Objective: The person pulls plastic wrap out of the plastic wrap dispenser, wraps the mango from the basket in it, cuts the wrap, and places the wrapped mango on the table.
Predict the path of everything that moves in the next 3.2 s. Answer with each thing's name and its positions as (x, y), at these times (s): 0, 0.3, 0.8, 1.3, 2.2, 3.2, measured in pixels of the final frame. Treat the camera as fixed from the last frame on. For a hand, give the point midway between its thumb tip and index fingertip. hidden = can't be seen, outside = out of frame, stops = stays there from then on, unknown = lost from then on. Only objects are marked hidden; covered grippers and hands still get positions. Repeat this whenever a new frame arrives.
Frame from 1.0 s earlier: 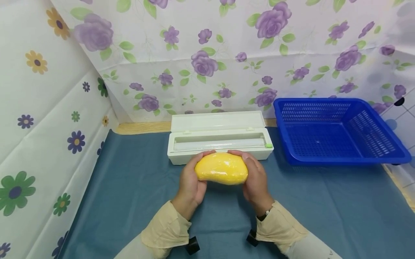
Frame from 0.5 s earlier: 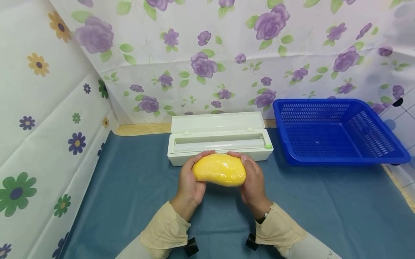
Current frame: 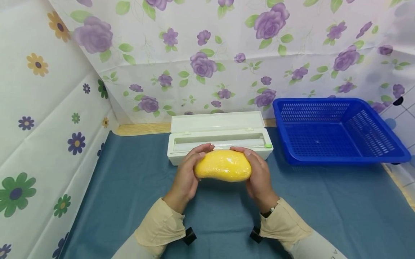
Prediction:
yellow mango in plastic wrap: (223, 165) (224, 165) (225, 166) (224, 169) (222, 176) (222, 179)
left hand: (206, 149) (216, 158) (216, 164) (217, 165) (215, 173) (214, 173)
right hand: (236, 148) (236, 148) (230, 151) (224, 166) (222, 174) (221, 176)

